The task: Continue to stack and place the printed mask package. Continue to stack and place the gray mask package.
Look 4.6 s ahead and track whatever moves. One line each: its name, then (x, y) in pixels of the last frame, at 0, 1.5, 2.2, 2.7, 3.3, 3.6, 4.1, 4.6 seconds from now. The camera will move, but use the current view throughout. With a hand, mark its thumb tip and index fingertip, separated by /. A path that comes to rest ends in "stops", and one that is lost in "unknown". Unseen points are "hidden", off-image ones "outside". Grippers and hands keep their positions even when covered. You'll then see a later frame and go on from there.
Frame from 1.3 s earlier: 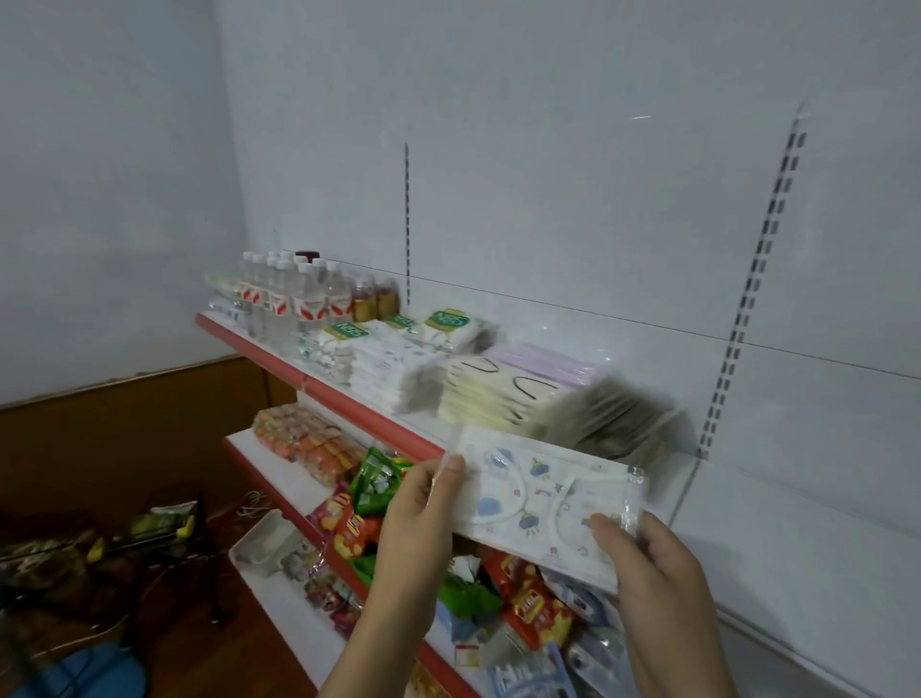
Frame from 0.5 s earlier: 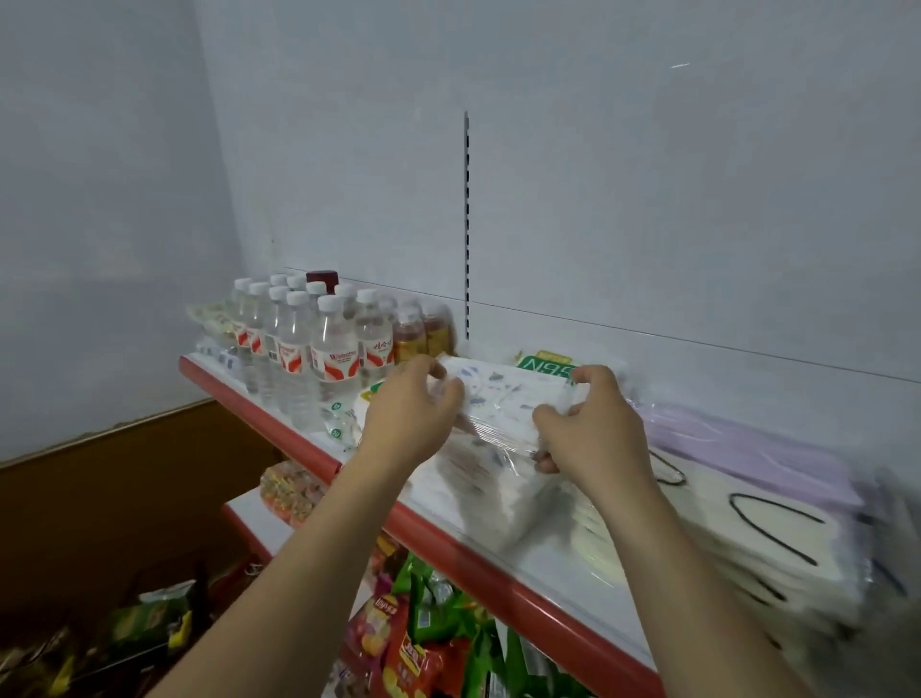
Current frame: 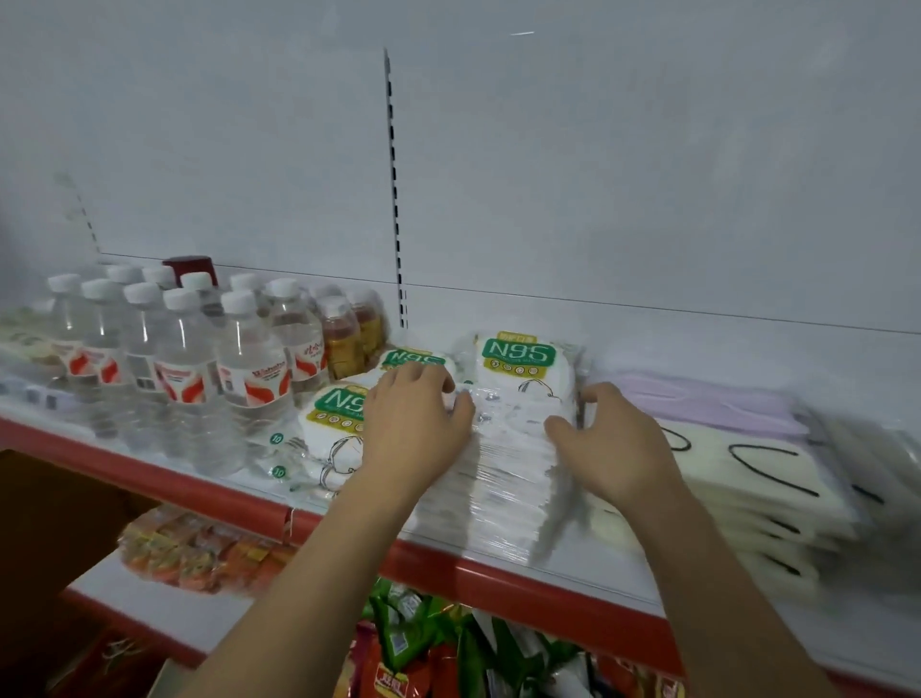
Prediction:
printed white mask package: (504, 414) (670, 444) (670, 444) (670, 444) (670, 444) hidden hidden hidden
bundle of gray mask packages: (871, 482) outside outside outside outside outside outside outside
left hand: (459, 389)/(447, 386) outside outside outside outside outside outside outside
right hand: (555, 414)/(580, 396) outside outside outside outside outside outside outside

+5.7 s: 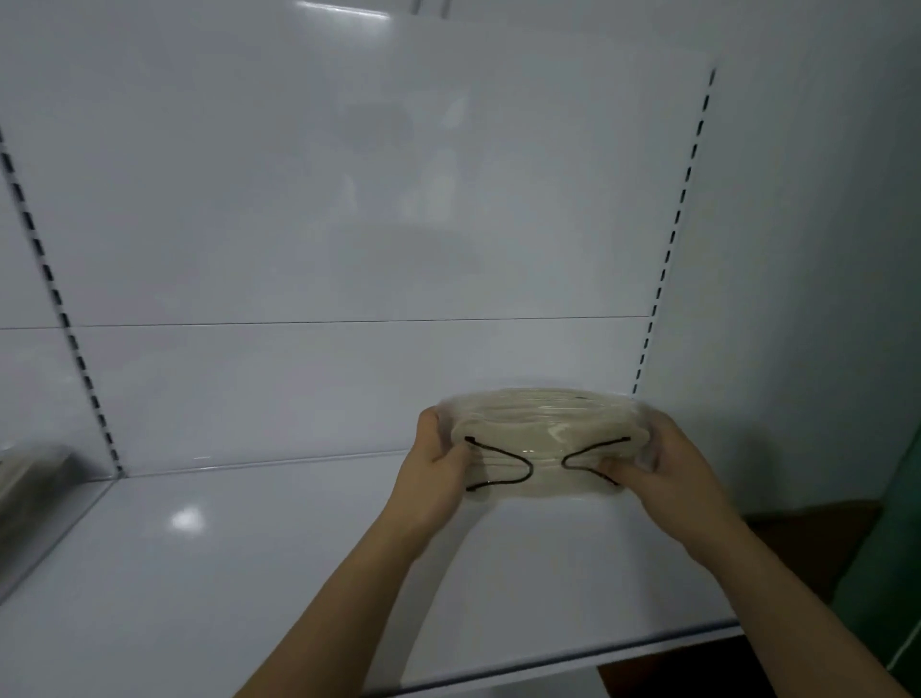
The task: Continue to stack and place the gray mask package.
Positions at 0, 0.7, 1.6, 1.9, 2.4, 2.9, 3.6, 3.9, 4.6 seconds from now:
bundle of gray mask packages: (547, 446) (574, 425) (574, 428) (572, 421) stops
bundle of gray mask packages: (32, 496) (32, 496) (32, 496) (32, 496) (32, 496) (32, 496) (9, 529) (23, 539) (226, 484)
left hand: (465, 434)/(464, 405) (538, 419)/(509, 408) (527, 437)/(515, 418) (517, 424)/(477, 402) (411, 451)/(399, 434) outside outside outside outside/(12, 424)
right hand: (599, 463)/(610, 414) (616, 428)/(624, 398) (627, 434)/(645, 404) (647, 409)/(676, 376) (472, 465)/(482, 411) outside/(87, 531) outside outside (114, 537)/(111, 492)

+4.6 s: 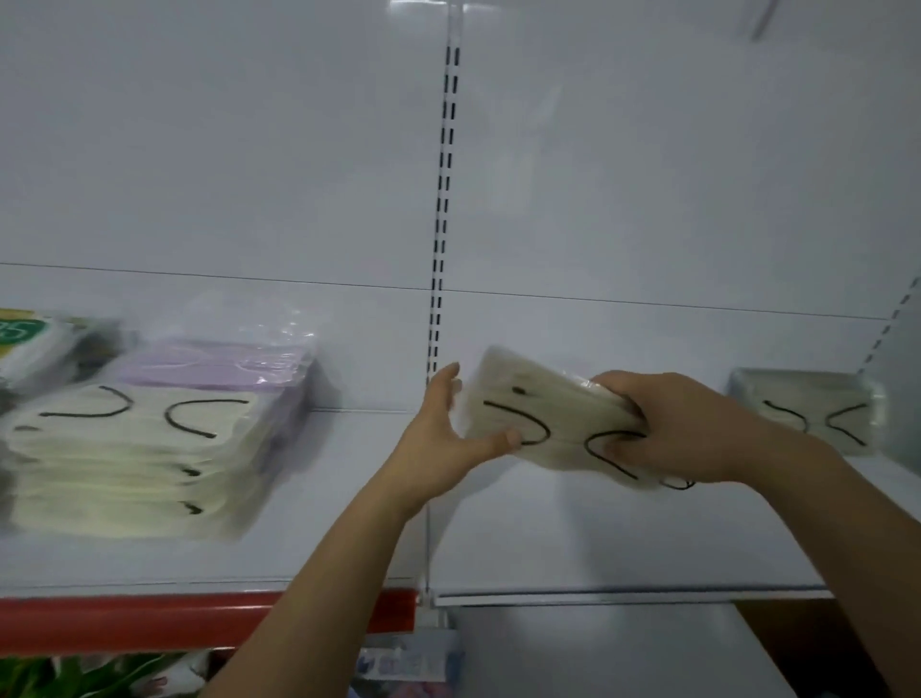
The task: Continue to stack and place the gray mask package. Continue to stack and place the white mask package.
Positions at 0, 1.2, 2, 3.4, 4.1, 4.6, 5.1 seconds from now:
bundle of gray mask packages: (564, 425) (673, 478) (839, 424) (872, 445) stops
bundle of cream-white mask packages: (144, 429) (144, 429) (144, 429) (144, 429) (144, 429) (144, 429) (167, 425)
left hand: (522, 431)/(461, 360) (654, 475)/(646, 430) (824, 431)/(835, 393) (847, 425)/(778, 389) (656, 522)/(655, 516) (244, 592)/(242, 567) (145, 471)/(157, 404)
right hand: (600, 445)/(584, 414) (747, 496)/(754, 443) (905, 442)/(917, 397) outside (711, 533)/(693, 471) (361, 513)/(365, 479) (230, 411)/(245, 445)

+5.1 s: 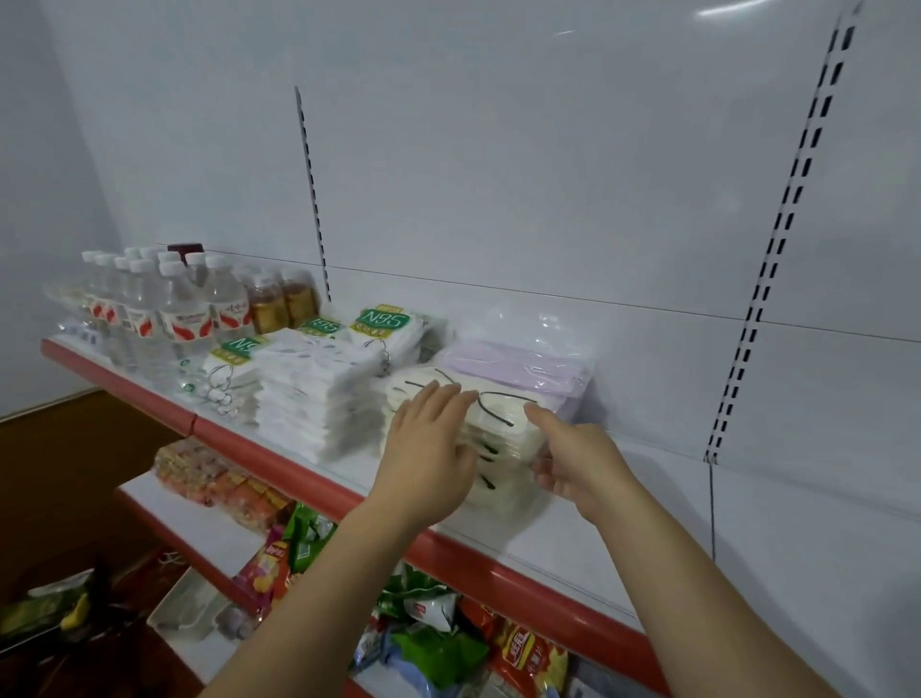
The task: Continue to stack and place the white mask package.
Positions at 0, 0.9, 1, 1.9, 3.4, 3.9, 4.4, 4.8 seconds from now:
bundle of cream-white mask packages: (468, 407) (537, 409) (580, 431) (858, 580) outside outside outside outside
left hand: (462, 441)/(474, 390) (446, 370)/(419, 321) (477, 379)/(464, 332) (770, 541)/(777, 499) outside outside outside outside
right hand: (522, 408)/(526, 441) (532, 417)/(556, 421) (583, 443)/(607, 418) outside outside outside outside outside

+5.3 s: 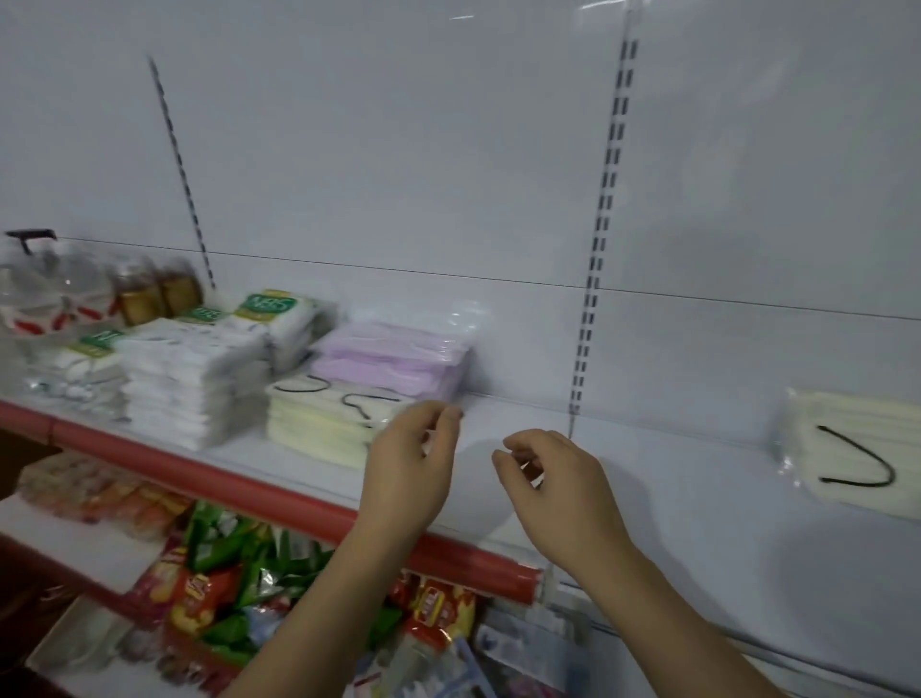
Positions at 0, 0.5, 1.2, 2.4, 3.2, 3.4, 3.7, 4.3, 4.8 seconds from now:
bundle of cream-white mask packages: (334, 410) (368, 421) (378, 406) (623, 501) (829, 506) (868, 508) (844, 505) stops
left hand: (451, 410)/(464, 415) (313, 438)/(344, 419) (301, 411)/(315, 402) (521, 397)/(518, 425) (836, 499)/(782, 450) (858, 482)/(834, 447) (836, 479)/(814, 439) (879, 494)/(784, 415) (892, 529)/(822, 444)
right hand: (496, 450)/(499, 438) (389, 402)/(400, 427) (374, 396)/(397, 402) (656, 537)/(706, 459) outside outside outside outside outside

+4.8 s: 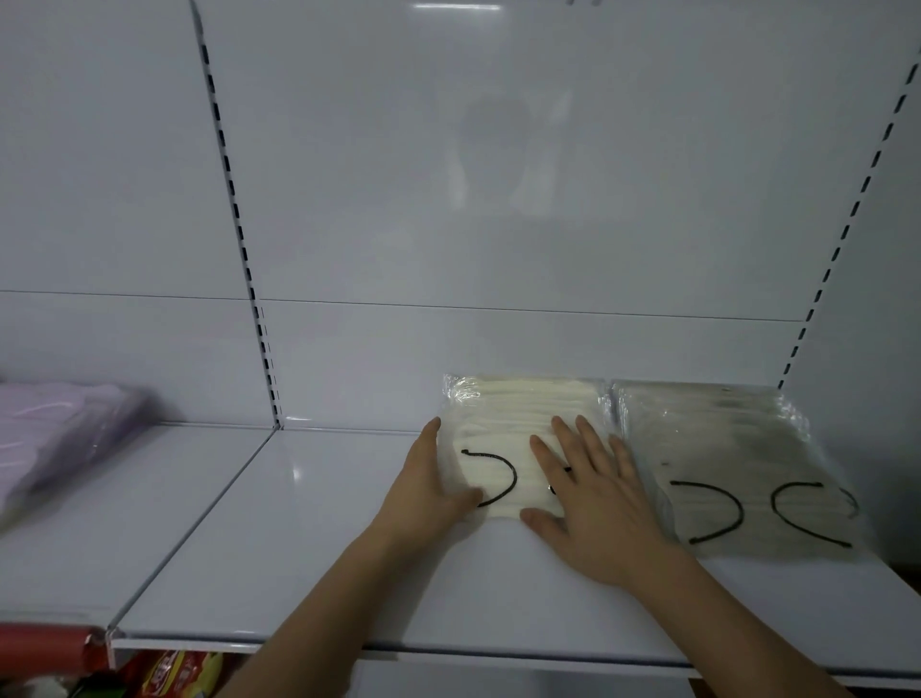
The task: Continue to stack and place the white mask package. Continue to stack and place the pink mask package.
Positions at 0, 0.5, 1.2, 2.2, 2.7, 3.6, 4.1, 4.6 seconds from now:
bundle of pink mask packages: (55, 432) (55, 432) (55, 432) outside outside outside outside outside
left hand: (483, 493)/(451, 426) (479, 489)/(446, 420) (412, 475)/(388, 430) outside outside outside/(8, 406) (11, 423)/(42, 384) outside/(30, 393)
right hand: (527, 506)/(540, 443) (543, 504)/(544, 458) (479, 489)/(480, 465) outside/(79, 448) (50, 429)/(56, 438) (30, 477)/(70, 438) outside/(26, 451) outside

